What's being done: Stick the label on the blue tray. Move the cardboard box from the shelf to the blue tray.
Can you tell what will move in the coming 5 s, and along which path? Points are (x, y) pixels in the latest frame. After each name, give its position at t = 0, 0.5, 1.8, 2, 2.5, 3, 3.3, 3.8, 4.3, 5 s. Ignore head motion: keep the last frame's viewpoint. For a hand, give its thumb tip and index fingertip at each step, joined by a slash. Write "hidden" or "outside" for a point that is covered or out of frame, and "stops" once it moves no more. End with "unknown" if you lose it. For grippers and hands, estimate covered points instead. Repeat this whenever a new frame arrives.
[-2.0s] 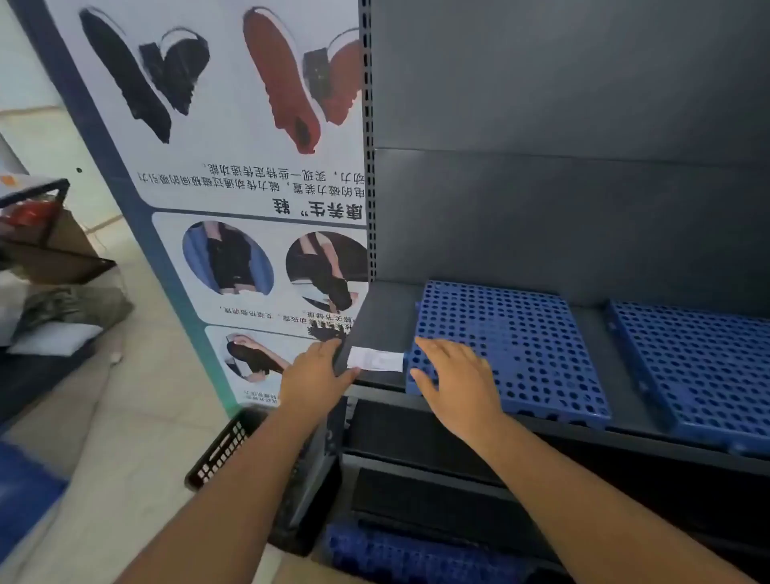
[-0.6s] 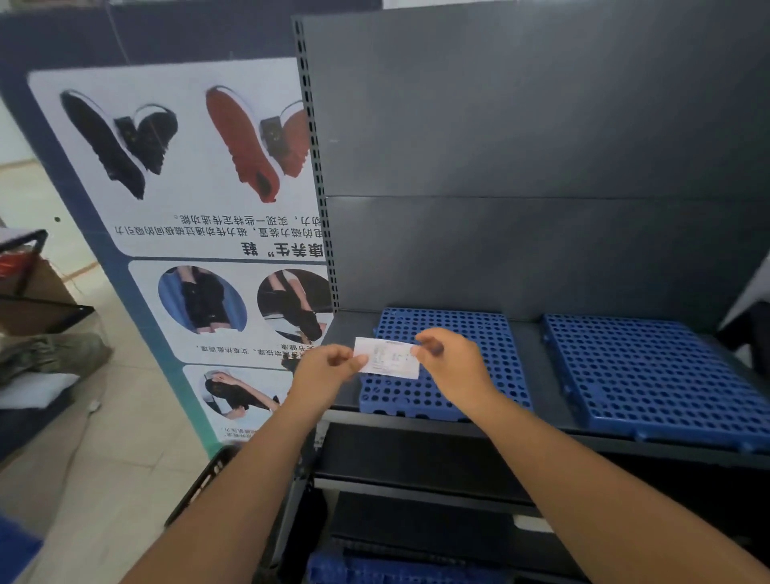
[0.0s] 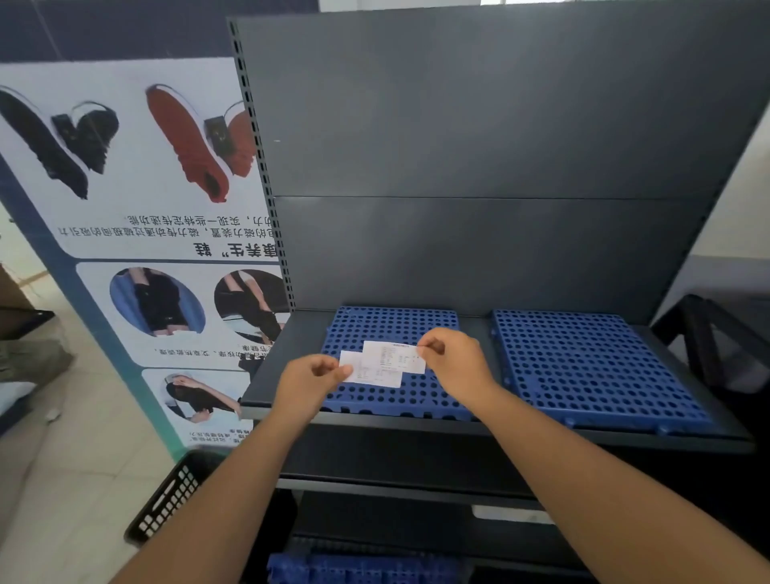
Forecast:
white paper label: (395, 356) (384, 394) stops
white paper label: (368, 371) (306, 410) (461, 346) (499, 349) (561, 348) (609, 387) (602, 397) (614, 401) stops
left hand: (351, 368)/(342, 375) (285, 411)/(276, 419) (438, 350)/(429, 363) (474, 352)/(467, 360) (509, 349)/(503, 361) (530, 378)/(526, 393) (536, 394)/(533, 408) (545, 390)/(546, 396) (674, 417)/(666, 353) outside
right hand: (421, 348)/(416, 352) (412, 382)/(405, 388) (492, 344)/(493, 332) (533, 351)/(536, 339) (598, 348)/(599, 350) (640, 383)/(640, 391) (631, 395)/(632, 402) (652, 385)/(651, 391) outside outside

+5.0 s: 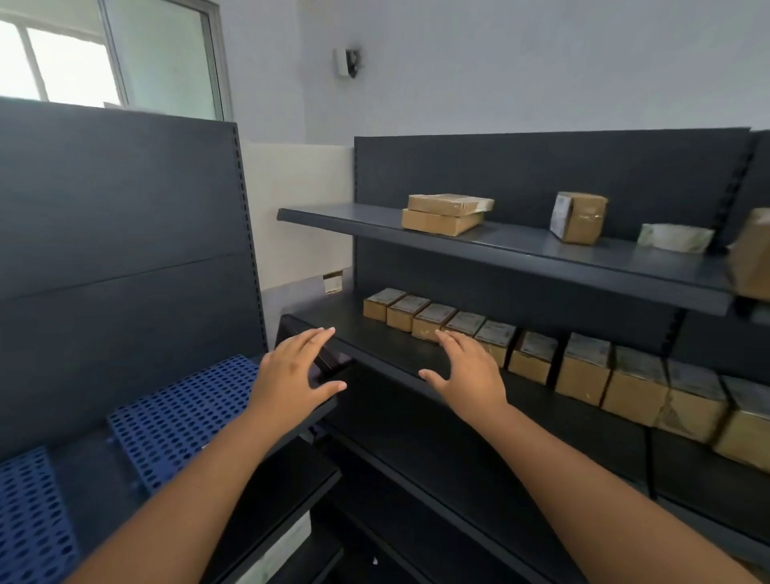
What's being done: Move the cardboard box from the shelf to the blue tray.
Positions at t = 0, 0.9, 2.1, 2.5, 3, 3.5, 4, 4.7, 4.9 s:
small flat cardboard box: (383, 303) (383, 303) (373, 298) (330, 298) (134, 366) outside outside outside outside
small flat cardboard box: (407, 312) (407, 312) (406, 307) (382, 298) (238, 334) (15, 430) outside outside outside
left hand: (343, 380)/(328, 325) (359, 337)/(355, 306) (365, 318)/(371, 293) (327, 323)/(327, 295) (137, 410)/(125, 366) outside outside outside outside
right hand: (420, 367)/(441, 327) (403, 327)/(414, 305) (396, 326)/(401, 299) (376, 322)/(378, 290) (236, 369)/(232, 327) (9, 476)/outside outside outside outside

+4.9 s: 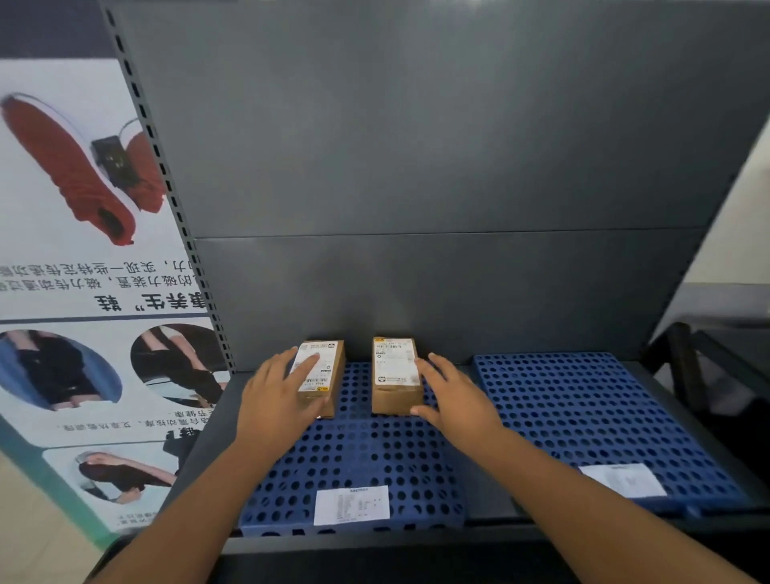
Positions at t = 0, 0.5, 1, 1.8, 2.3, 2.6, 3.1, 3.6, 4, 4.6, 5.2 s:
small flat cardboard box: outside outside outside outside outside outside outside (600, 344) (352, 324) (312, 347) (312, 349)
small flat cardboard box: outside outside outside outside outside outside outside outside (484, 333) (395, 343) (393, 345)
left hand: (324, 400)/(313, 359) (579, 389)/(549, 332) outside outside outside outside outside (566, 400)/(576, 350) (342, 369)/(340, 325) (303, 385)/(302, 345) (305, 393)/(302, 349)
right hand: (412, 403)/(419, 354) (731, 417)/(752, 368) outside outside outside outside outside (765, 445)/(768, 377) (487, 373)/(490, 321) (403, 375)/(403, 333) (403, 381)/(405, 333)

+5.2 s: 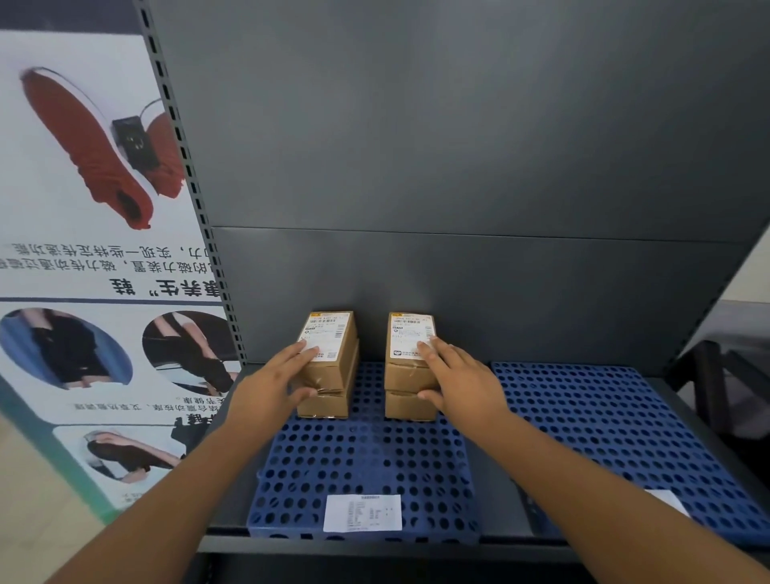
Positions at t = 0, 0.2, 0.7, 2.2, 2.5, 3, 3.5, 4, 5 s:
small flat cardboard box: (326, 348) (326, 348) (323, 364) stops
small flat cardboard box: (410, 349) (409, 350) (409, 369) stops
small flat cardboard box: outside outside outside outside outside outside outside (745, 414) (314, 304)
small flat cardboard box: hidden hidden hidden hidden hidden outside outside outside (409, 317)
left hand: (316, 392)/(315, 346) (315, 392)/(314, 344) (416, 373)/(396, 317) outside outside outside outside outside (297, 342)/(303, 302)
right hand: (417, 386)/(422, 337) (422, 385)/(427, 335) (531, 386)/(541, 326) unknown

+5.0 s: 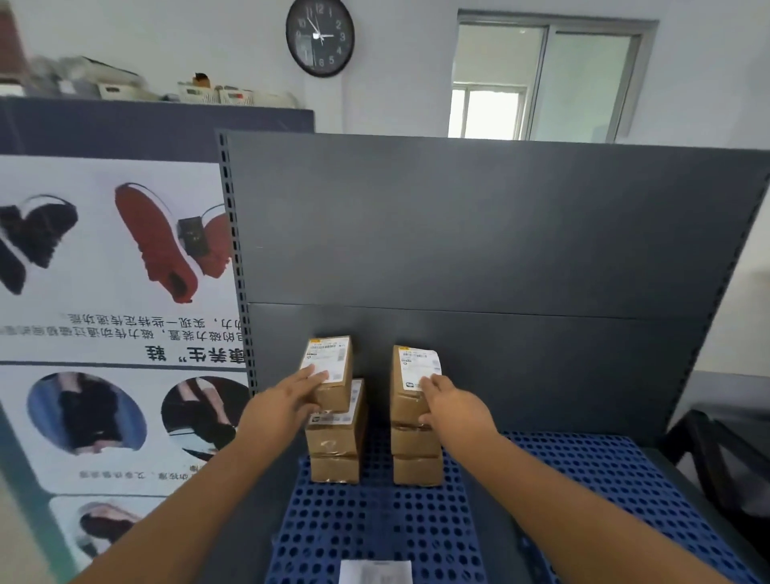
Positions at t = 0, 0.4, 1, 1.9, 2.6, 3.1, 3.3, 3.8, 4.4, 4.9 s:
small flat cardboard box: (327, 371) (335, 385) (356, 390) stops
tall cardboard box with white label: hidden hidden hidden hidden hidden hidden hidden hidden outside (646, 488)
left hand: (317, 405)/(324, 369) (324, 417)/(331, 378) (323, 426)/(313, 376) outside/(768, 511) unknown
right hand: (425, 411)/(426, 373) (422, 413)/(420, 373) (420, 420)/(424, 371) outside unknown

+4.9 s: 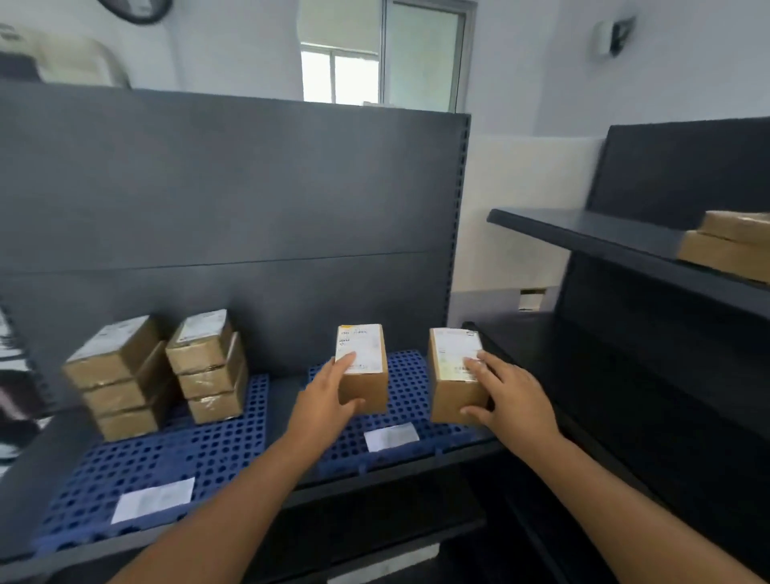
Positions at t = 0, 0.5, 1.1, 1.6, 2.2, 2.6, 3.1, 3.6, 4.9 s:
tall cardboard box with white label: (361, 367) (342, 356) stops
tall cardboard box with stained label: (456, 374) (401, 354) (390, 348) stops
tall cardboard box with printed triangle: outside outside outside outside outside outside outside outside (492, 363)
tall cardboard box with white label: outside outside outside outside outside outside outside outside (603, 401)
left hand: (362, 401)/(350, 354) (346, 377)/(334, 343) (349, 377)/(334, 343) (361, 372)/(345, 336) (526, 393)/(521, 344) (730, 522)/(738, 447) outside outside (503, 402)/(490, 353)
right hand: (462, 410)/(468, 360) (407, 376)/(408, 340) (397, 369)/(396, 333) (416, 365)/(418, 326) (556, 400)/(576, 360) outside unknown

